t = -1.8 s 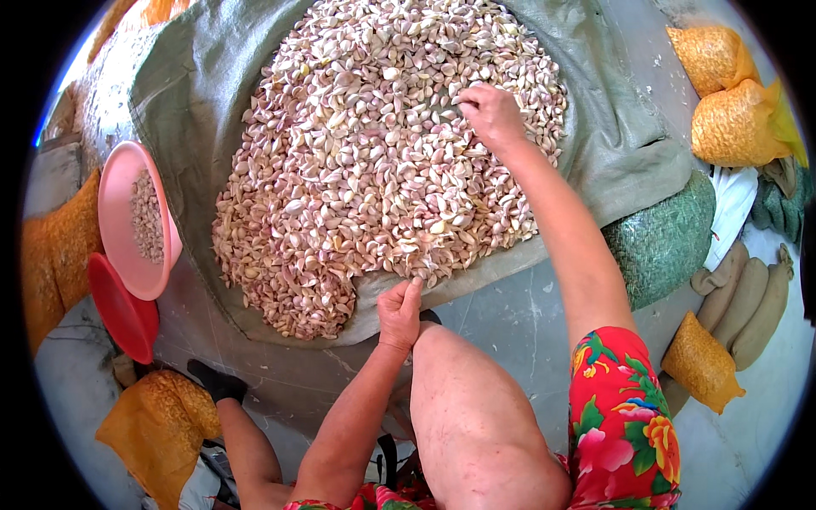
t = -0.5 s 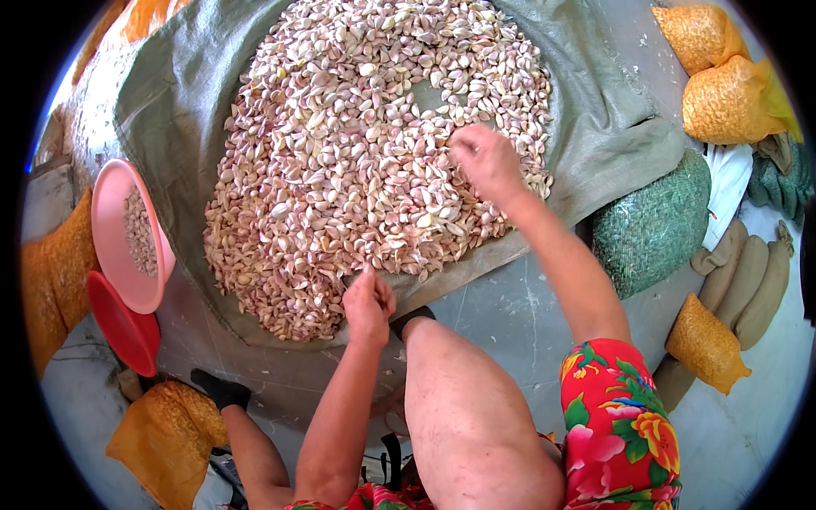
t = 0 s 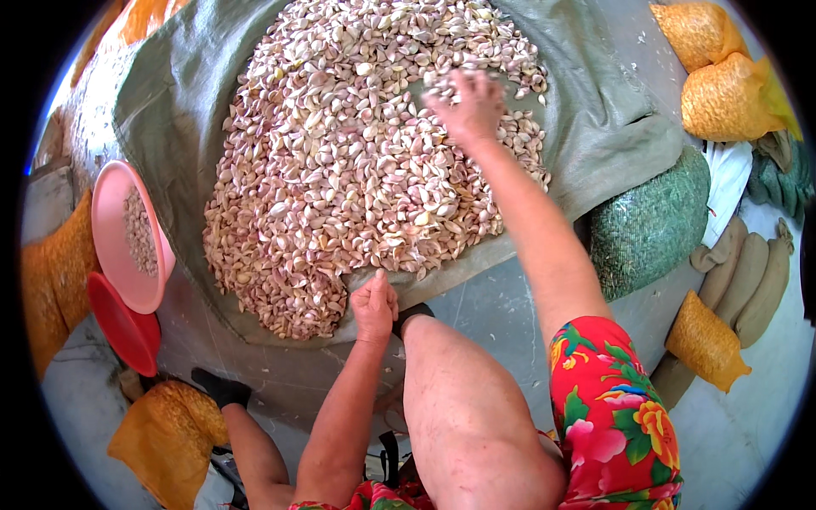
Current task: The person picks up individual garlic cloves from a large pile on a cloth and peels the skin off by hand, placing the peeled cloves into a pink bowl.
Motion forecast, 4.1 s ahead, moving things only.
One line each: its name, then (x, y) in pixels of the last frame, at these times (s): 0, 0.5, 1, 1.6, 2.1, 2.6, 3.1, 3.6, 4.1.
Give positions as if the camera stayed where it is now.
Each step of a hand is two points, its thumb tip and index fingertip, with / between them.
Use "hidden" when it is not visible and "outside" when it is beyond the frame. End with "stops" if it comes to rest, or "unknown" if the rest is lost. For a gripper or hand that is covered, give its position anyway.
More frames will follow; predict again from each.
left hand: (379, 269)/(386, 299) (377, 268)/(384, 297) (376, 268)/(385, 296) (376, 267)/(383, 297) (376, 268)/(383, 297) (376, 268)/(383, 296) (376, 268)/(384, 296) (362, 273)/(379, 269) (364, 260)/(370, 289)
right hand: (428, 98)/(450, 74) (380, 239)/(377, 217) (471, 118)/(468, 114) (467, 122)/(465, 120) (451, 146)/(448, 139) (486, 92)/(479, 89) (479, 94)/(474, 95) (372, 303)/(361, 295) (507, 128)/(506, 123)

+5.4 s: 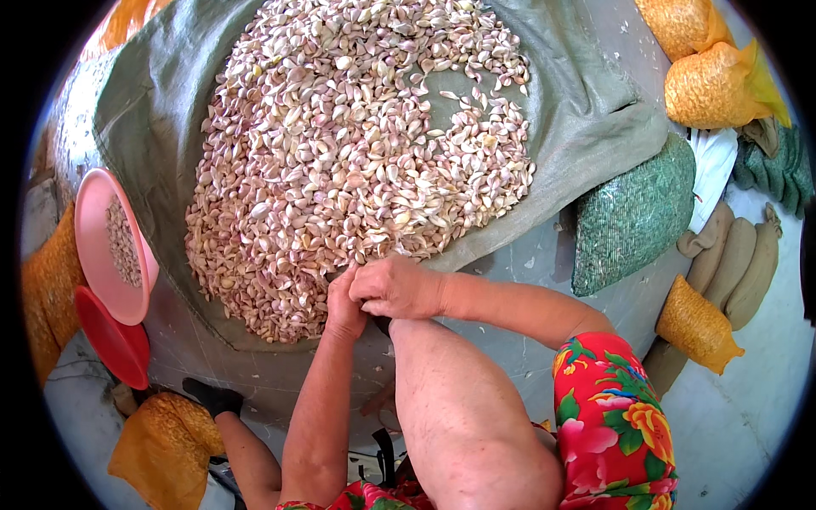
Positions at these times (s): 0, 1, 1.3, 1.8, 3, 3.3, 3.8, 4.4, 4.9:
left hand: (352, 260)/(370, 268) (351, 257)/(365, 282) (351, 258)/(368, 276) (356, 249)/(363, 280) (352, 255)/(367, 277) (357, 250)/(362, 280) stops
right hand: (368, 302)/(366, 295) (409, 191)/(410, 193) (379, 268)/(374, 261) (458, 140)/(453, 139) (384, 261)/(385, 254) (494, 146)/(516, 131) (335, 188)/(357, 148) (448, 167)/(444, 160) (429, 144)/(428, 142)

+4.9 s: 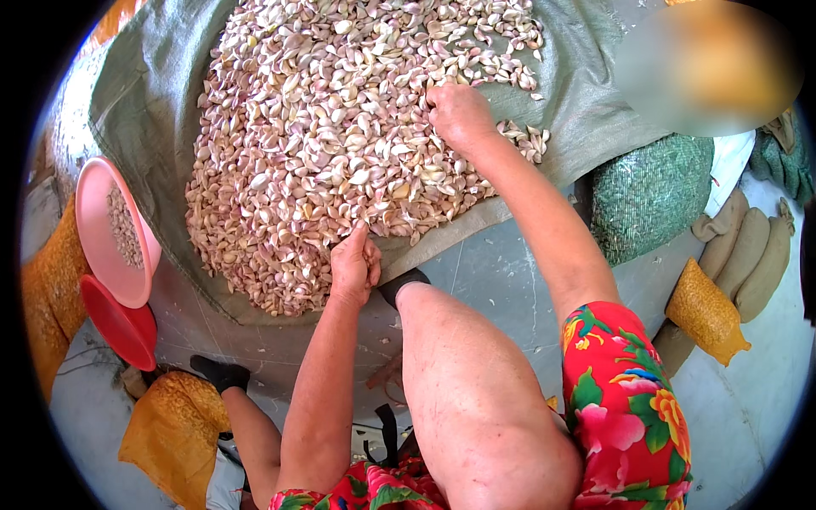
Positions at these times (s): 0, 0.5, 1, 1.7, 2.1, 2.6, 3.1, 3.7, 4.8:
left hand: (360, 221)/(366, 252) (365, 208)/(385, 215) (357, 235)/(361, 265) (357, 229)/(360, 261) (356, 230)/(358, 261) (358, 227)/(361, 260) (357, 228)/(360, 258) (356, 227)/(359, 260) (359, 223)/(380, 231)
right hand: (438, 108)/(437, 106) (390, 239)/(385, 231) (502, 70)/(518, 56) (463, 122)/(458, 108) (449, 130)/(445, 115) (434, 155)/(436, 145) (409, 109)/(405, 108) (423, 126)/(417, 122) (385, 252)/(377, 242)

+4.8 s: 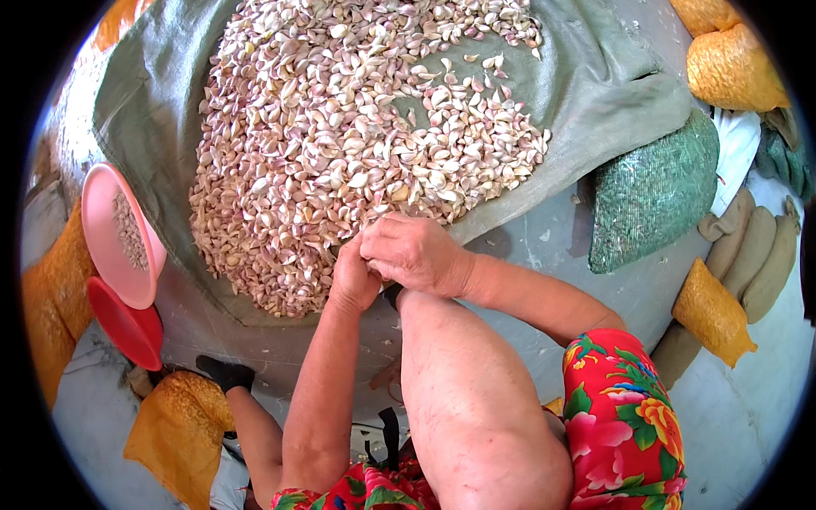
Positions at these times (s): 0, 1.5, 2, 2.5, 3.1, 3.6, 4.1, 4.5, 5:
handful of garlic cloves: hidden hidden hidden (360, 191) (364, 223) hidden hidden hidden (381, 265)
left hand: (359, 226)/(379, 234) (287, 212)/(283, 194) (338, 207)/(347, 199) (335, 162)/(358, 166) (350, 194)/(360, 218) (399, 240)/(396, 273) (409, 244)/(402, 273) (404, 238)/(405, 270) (366, 236)/(384, 256)
right hand: (382, 255)/(374, 245) (453, 30)/(455, 27) (451, 65)/(445, 64) (422, 106)/(419, 84) (399, 127)/(415, 77) (444, 210)/(449, 196) (483, 88)/(481, 83) (471, 83)/(471, 85) (400, 198)/(398, 188)

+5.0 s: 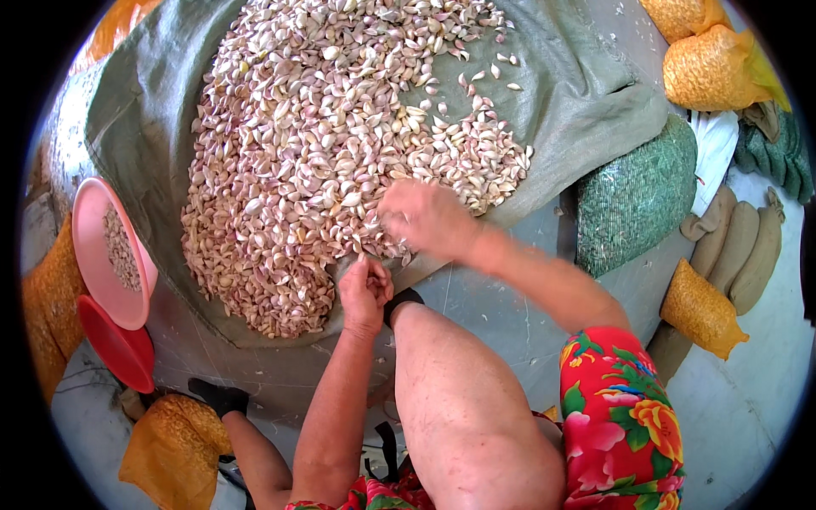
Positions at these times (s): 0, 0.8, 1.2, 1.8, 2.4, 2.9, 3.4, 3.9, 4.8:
garlic clove: hidden hidden hidden hidden hidden hidden hidden (432, 135) (400, 238)
handful of garlic cloves: (375, 283) hidden hidden hidden hidden hidden hidden hidden (398, 271)
left hand: (359, 255)/(378, 275) (384, 255)/(389, 285) (384, 254)/(390, 285) (385, 255)/(391, 283) (388, 252)/(393, 282) (391, 253)/(396, 281) (391, 252)/(396, 280) (384, 246)/(396, 269) (391, 231)/(407, 245)
right hand: (393, 217)/(391, 207) (418, 156)/(412, 117) (484, 162)/(487, 144) (392, 169)/(385, 133) (496, 152)/(494, 144) (450, 104)/(449, 100) (432, 98)/(426, 92) (437, 137)/(431, 129) (407, 239)/(404, 233)

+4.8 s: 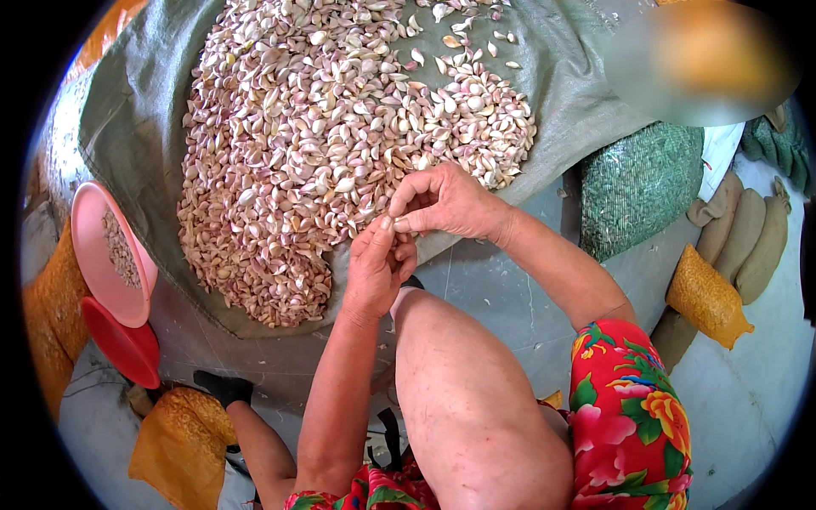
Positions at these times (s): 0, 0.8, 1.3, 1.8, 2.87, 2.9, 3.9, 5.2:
garlic clove: (394, 223) (384, 215) (428, 177) hidden hidden hidden hidden hidden
handful of garlic cloves: (393, 258) (383, 253) (388, 270) hidden hidden hidden hidden (368, 268)
left hand: (385, 216)/(402, 230) (372, 212)/(392, 220) (387, 245)/(393, 252) (380, 250)/(388, 281) (390, 246)/(392, 271) (391, 246)/(393, 271) (390, 244)/(394, 271) (349, 243)/(365, 259)
right hand: (402, 225)/(398, 218) (392, 220)/(383, 192) (434, 175)/(434, 150) (466, 114)/(465, 101) (332, 90)/(328, 59) (342, 97)/(336, 69) (381, 53)/(381, 54) (359, 211)/(354, 204)

